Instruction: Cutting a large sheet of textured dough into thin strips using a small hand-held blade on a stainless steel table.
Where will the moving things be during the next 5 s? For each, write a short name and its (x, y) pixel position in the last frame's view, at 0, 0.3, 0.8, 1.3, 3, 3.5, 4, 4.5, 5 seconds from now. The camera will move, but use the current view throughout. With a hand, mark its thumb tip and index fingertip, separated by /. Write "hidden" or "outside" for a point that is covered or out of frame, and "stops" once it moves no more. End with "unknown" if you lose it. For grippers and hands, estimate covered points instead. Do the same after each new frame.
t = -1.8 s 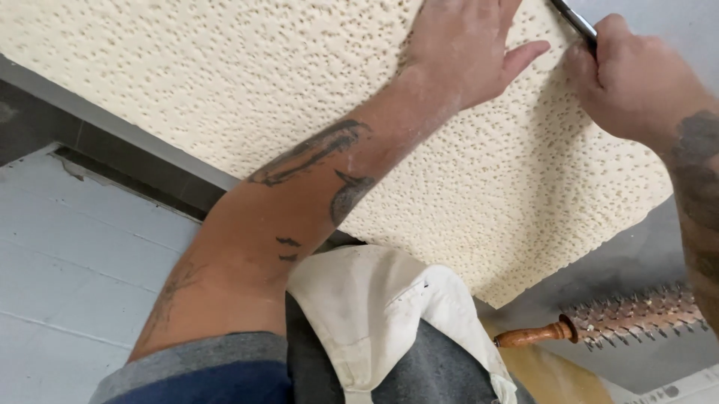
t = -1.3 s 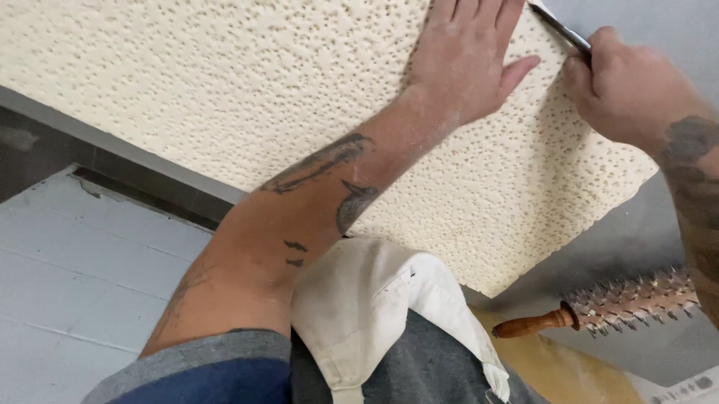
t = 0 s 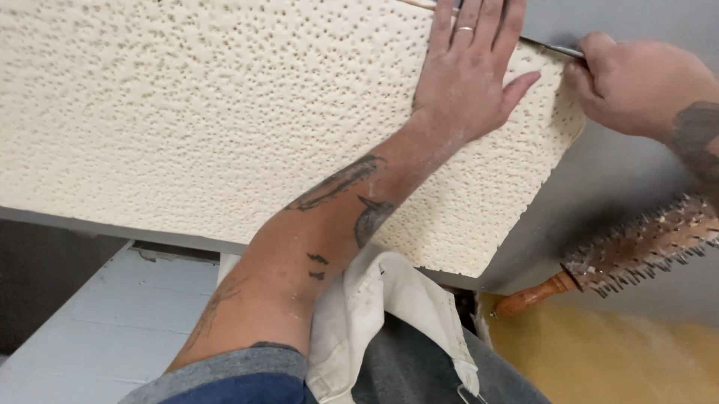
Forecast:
small metal utility knife: (565, 50) (582, 58) (614, 76) (666, 138) hidden hidden (306, 261) (307, 204) (86, 183)
thin dough trimming strip: (418, 2) (418, 2) (418, 2) outside hidden hidden hidden hidden hidden
left hand: (543, 71)/outside (570, 81)/outside (593, 75)/outside outside outside unknown
right hand: (574, 67)/(603, 68) (590, 72)/(617, 74) (630, 87)/(652, 95) (644, 156)/(629, 174) unknown

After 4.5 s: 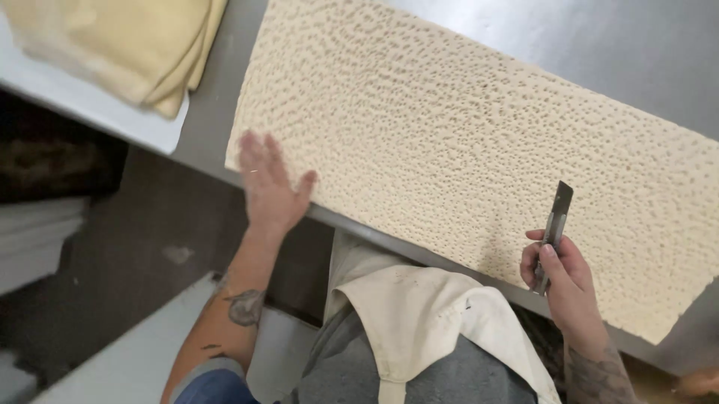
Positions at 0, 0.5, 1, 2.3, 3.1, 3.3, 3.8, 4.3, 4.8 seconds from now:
small metal utility knife: (554, 230) (463, 173) (262, 143) (301, 161) (372, 191) (390, 197) (437, 217) (483, 236) (510, 250)
left hand: (319, 178)/(279, 139) (357, 250)/(355, 239) (226, 160)/(216, 157) (288, 169)/(265, 136) (351, 202)/(319, 165) (369, 208)/(338, 170) (425, 231)/(395, 185) (460, 241)/(433, 200) (511, 271)/(494, 220)
right hand: (544, 245)/(529, 238) (464, 197)/(454, 192) (282, 166)/(263, 136) (327, 185)/(304, 157) (398, 218)/(379, 189) (417, 225)/(398, 195) (464, 245)/(447, 215) (512, 265)/(494, 234) (541, 280)/(522, 249)

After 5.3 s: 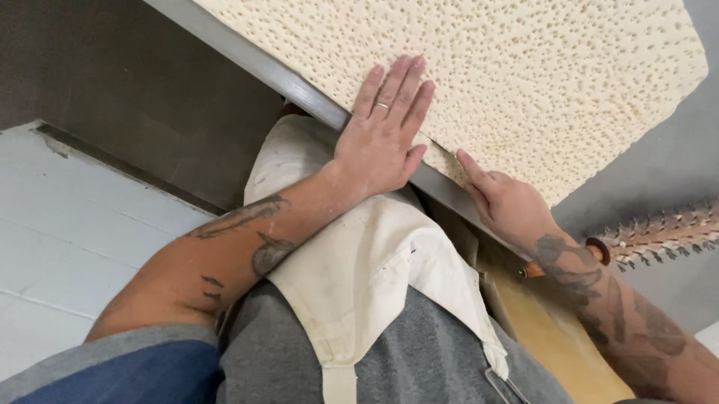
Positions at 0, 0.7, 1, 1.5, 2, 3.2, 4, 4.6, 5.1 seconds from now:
small metal utility knife: (448, 154) (485, 189) (498, 201) (513, 215) (537, 236) outside outside outside outside
spiked wooden dough roller: (672, 233) (672, 233) (672, 233) (672, 233) (672, 233) outside hidden hidden hidden
left hand: (431, 151)/(438, 82) (482, 193)/(514, 139) (496, 203)/(530, 160) (519, 220)/(557, 181) (529, 234)/(568, 204) (453, 169)/(462, 154) (141, 14)/outside outside outside
right hand: (470, 191)/(460, 152) (498, 217)/(490, 182) (511, 229)/(503, 196) (530, 254)/(523, 216) (559, 277)/(549, 239) (675, 248)/(670, 262) outside outside outside

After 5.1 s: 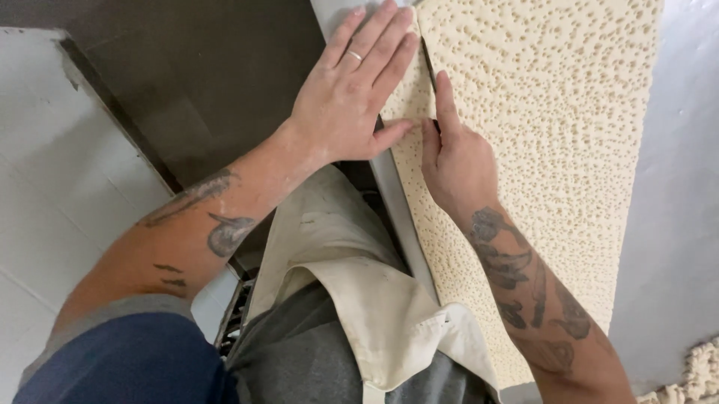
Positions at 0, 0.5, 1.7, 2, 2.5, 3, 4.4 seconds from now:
small metal utility knife: (430, 73) (444, 153) (466, 266) (469, 289) (478, 319) (476, 334) (484, 381)
left hand: (418, 125)/(418, 32) (427, 137)/(435, 64) (470, 284)/(496, 239) (473, 303)/(499, 264) (473, 323)/(502, 292) (483, 349)/(515, 321) (490, 390)/(521, 378)
right hand: (427, 126)/(444, 76) (441, 198)/(455, 156) (462, 298)/(475, 268) (466, 314)/(478, 286) (475, 346)/(485, 321) (474, 360)/(484, 336) (483, 402)/(488, 382)

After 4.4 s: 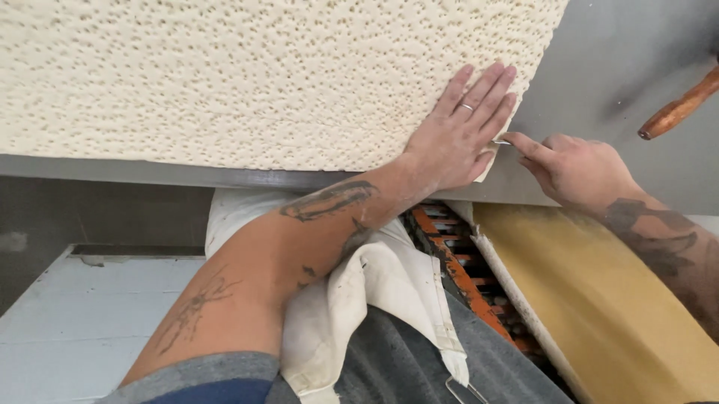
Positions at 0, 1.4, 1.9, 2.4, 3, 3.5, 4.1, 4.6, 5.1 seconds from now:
small metal utility knife: (504, 141) outside outside outside outside outside (146, 72) (264, 86) (337, 99)
left hand: (489, 151)/(513, 90) outside outside outside outside outside (81, 82)/outside (175, 99)/(124, 6) (296, 111)/(287, 34)
right hand: (528, 164)/(509, 137) outside outside outside outside (32, 77)/(71, 79) (174, 94)/(204, 79) (291, 115)/(307, 102) (364, 128)/(375, 115)

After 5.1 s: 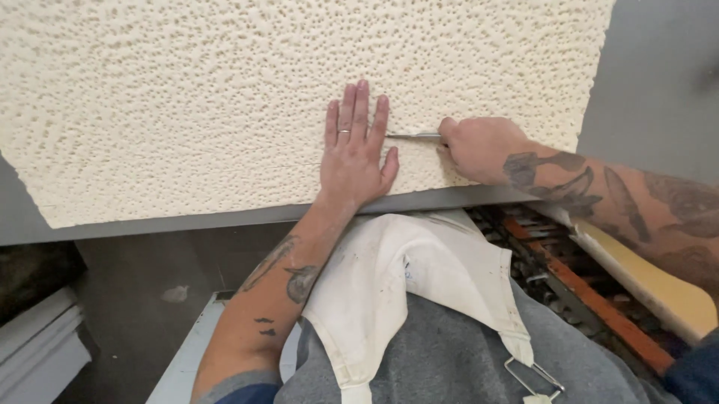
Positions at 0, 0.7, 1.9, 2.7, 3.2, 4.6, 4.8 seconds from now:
small metal utility knife: (425, 136) (522, 133) (516, 76) (61, 144) (88, 142) (287, 133) (313, 131)
left hand: (396, 152)/(387, 98) (498, 144)/(504, 88) (320, 192)/(328, 182) outside (23, 156)/(2, 134) (260, 149)/(222, 102) (297, 148)/(262, 99)
right hand: (452, 154)/(459, 142) (549, 140)/(559, 141) (510, 101)/(520, 102) (70, 155)/(101, 143) (109, 151)/(131, 144) (310, 141)/(322, 133) (334, 138)/(347, 132)

